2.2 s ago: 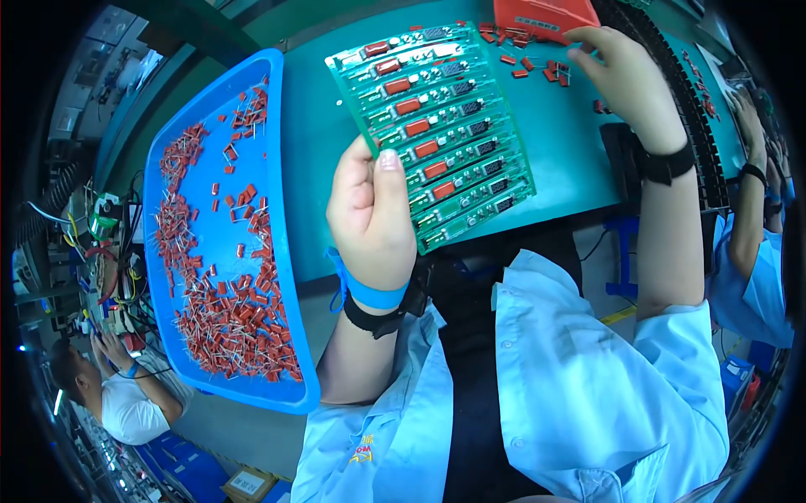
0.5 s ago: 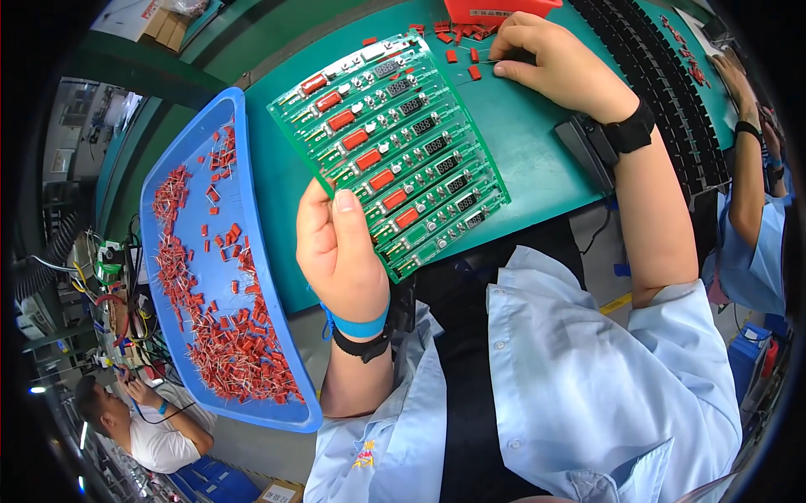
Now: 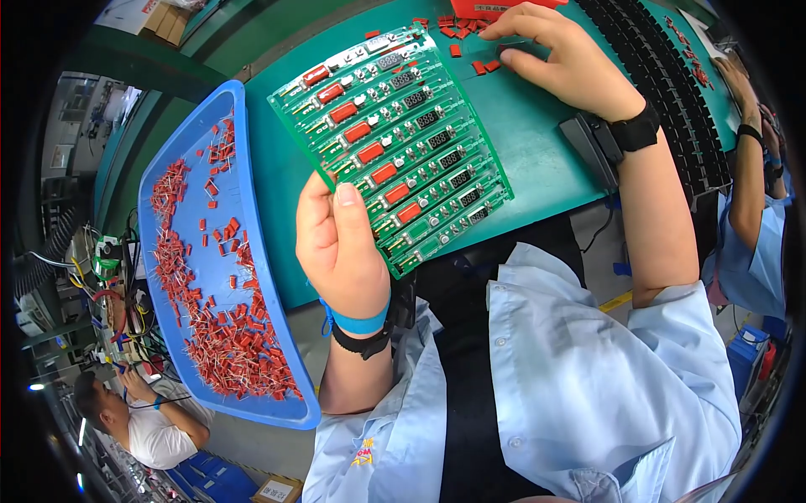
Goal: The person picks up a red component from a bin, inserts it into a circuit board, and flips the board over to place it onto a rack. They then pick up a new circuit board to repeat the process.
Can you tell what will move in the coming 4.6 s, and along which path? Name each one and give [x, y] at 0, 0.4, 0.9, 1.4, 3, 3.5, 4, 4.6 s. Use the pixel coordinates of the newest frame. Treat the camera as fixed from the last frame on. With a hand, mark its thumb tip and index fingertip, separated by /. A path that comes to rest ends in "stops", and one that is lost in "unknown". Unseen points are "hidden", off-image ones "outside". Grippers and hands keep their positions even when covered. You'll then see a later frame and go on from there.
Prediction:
green circuit board with red capacitors: [393, 147] [393, 148] [394, 149] [399, 157] [402, 160] [405, 160] [405, 160] hidden
right hand: [513, 57]/[501, 46] [510, 57]/[503, 47] [517, 37]/[497, 27] [519, 18]/[496, 1] unknown

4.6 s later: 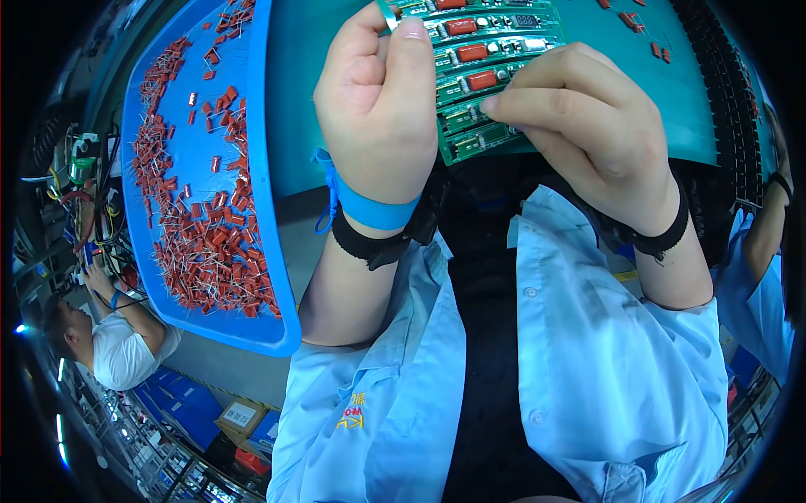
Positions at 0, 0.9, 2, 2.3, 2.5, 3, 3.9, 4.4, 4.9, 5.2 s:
green circuit board with red capacitors: hidden hidden [479, 35] [476, 37] [485, 35] [472, 28] [474, 22] [474, 18] stops
right hand: [527, 120]/[499, 100] [529, 128]/[506, 114] [530, 139]/[506, 113] [577, 85]/[555, 54] outside outside outside [648, 40]/[657, 14] [573, 62]/[542, 32] [567, 80]/[536, 56]

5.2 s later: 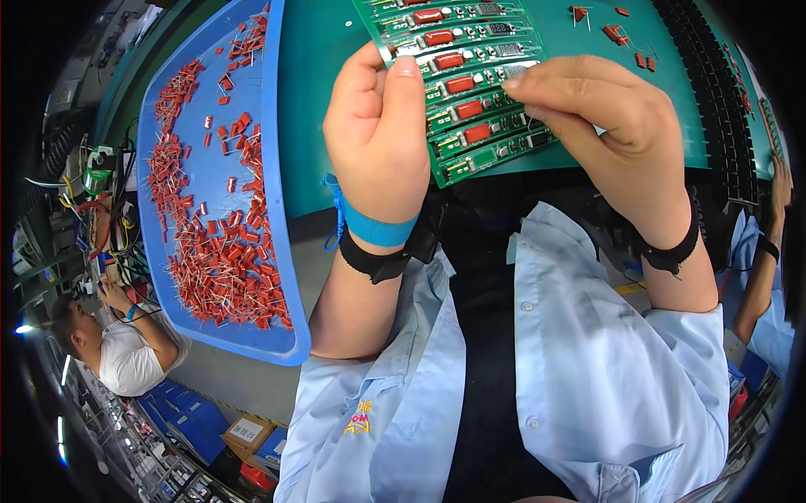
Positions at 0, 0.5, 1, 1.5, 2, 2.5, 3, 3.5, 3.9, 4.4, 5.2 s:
green circuit board with red capacitors: [462, 45] [464, 46] [465, 48] [461, 49] [462, 56] [463, 58] [463, 60] [469, 56] [463, 62] stops
small red capacitor: [477, 133] [481, 130] [482, 132] [476, 135] [475, 137] [477, 140] [478, 142] [479, 139] [471, 144] stops
right hand: [549, 102]/[518, 82] [545, 120]/[506, 104] [553, 92]/[525, 80] [585, 62]/[556, 42] [597, 16]/outside outside outside [567, 1]/outside [567, 6]/[563, 4] outside/[578, 2] outside

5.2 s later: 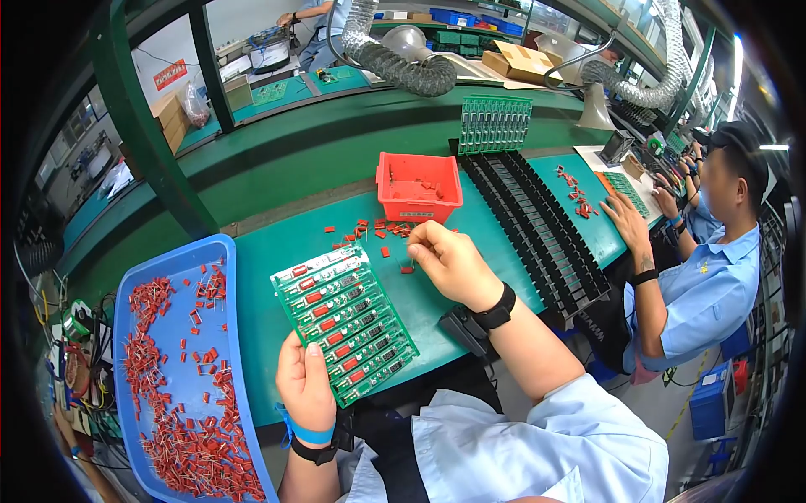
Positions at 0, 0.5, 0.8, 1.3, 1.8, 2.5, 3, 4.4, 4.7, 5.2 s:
right hand: [410, 248]/[415, 244] [412, 254]/[413, 251] [411, 251]/[405, 237] [407, 257]/[400, 239] [417, 274]/[409, 258] [418, 331]/[399, 318] [400, 362]/[379, 358] [402, 370]/[382, 375] [398, 374]/[378, 377] [386, 377]/[372, 376]

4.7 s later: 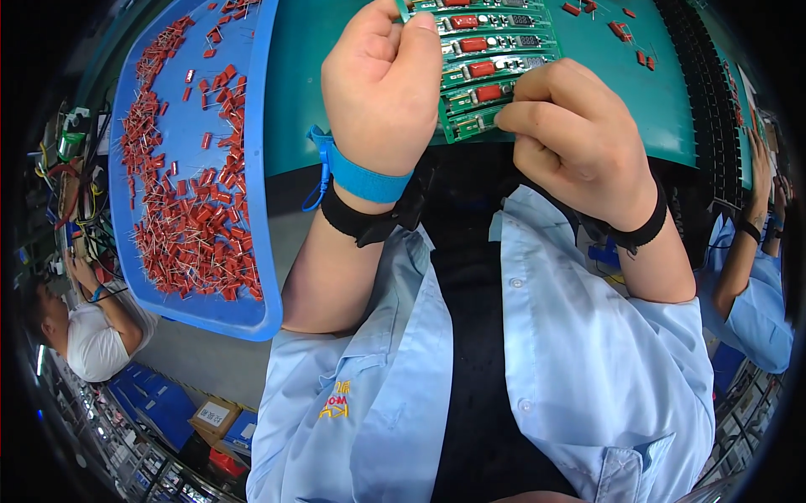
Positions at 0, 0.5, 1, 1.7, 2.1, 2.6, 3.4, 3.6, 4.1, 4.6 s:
green circuit board with red capacitors: [481, 22] [481, 27] [479, 24] [476, 20] [473, 11] [570, 21] [722, 71] [733, 85] hidden [751, 124]
small red capacitor: [486, 93] [481, 95] [478, 93] [472, 89] [466, 85] [557, 103] [675, 56] [683, 60] hidden hidden
small red capacitor: hidden hidden [484, 124] [479, 116] [473, 113] [561, 132] [664, 64] [670, 64] hidden hidden
right hand: [533, 129]/[510, 118] [514, 127]/[503, 111] [507, 135]/[494, 120] [588, 94]/[588, 68] [590, 90]/[567, 80] [678, 120]/[655, 106] [712, 155]/[701, 139] [707, 156]/[698, 143] [643, 215]/[643, 206] [637, 205]/[636, 196]

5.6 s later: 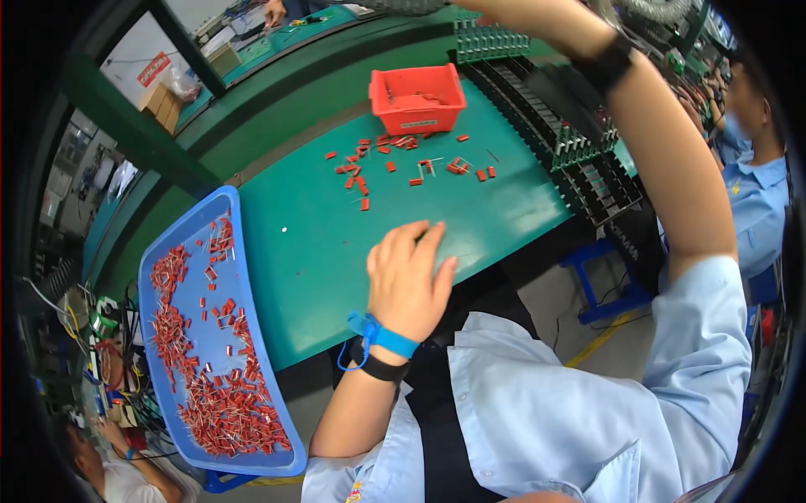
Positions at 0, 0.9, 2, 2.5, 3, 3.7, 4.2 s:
green circuit board without red capacitors: [492, 39] [490, 34] [420, 254] [400, 286] [421, 299] [359, 265] [405, 276]
left hand: [448, 259]/[439, 228] [466, 266]/[459, 237] [356, 269]/[379, 244] [359, 306]/[369, 279] [354, 309]/[376, 281] [353, 312]/[346, 277] [382, 326]/[395, 290]
right hand: outside [485, 14]/[465, 8] [472, 148]/[458, 147] [453, 193]/[436, 189] [477, 220]/[456, 220] [447, 315]/[425, 295] [494, 238]/[471, 211]

